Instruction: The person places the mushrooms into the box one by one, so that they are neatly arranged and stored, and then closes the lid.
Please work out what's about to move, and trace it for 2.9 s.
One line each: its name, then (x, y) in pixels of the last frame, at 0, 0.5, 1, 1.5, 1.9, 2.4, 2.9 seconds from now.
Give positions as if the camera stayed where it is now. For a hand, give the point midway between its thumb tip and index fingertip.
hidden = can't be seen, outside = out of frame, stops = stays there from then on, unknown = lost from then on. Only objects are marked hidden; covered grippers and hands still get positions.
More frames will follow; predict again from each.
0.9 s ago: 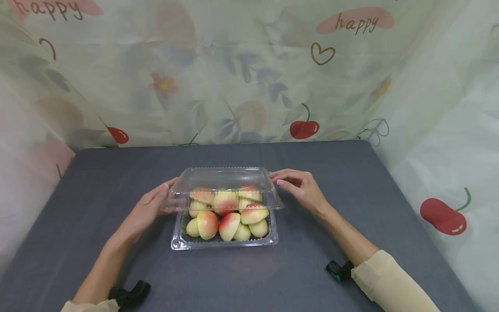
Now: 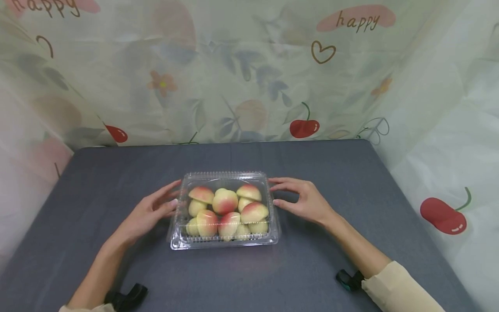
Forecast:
left hand: (183, 191) (184, 201) (183, 212) (183, 221) stops
right hand: (271, 196) (270, 203) (270, 207) (271, 214) (270, 217) stops

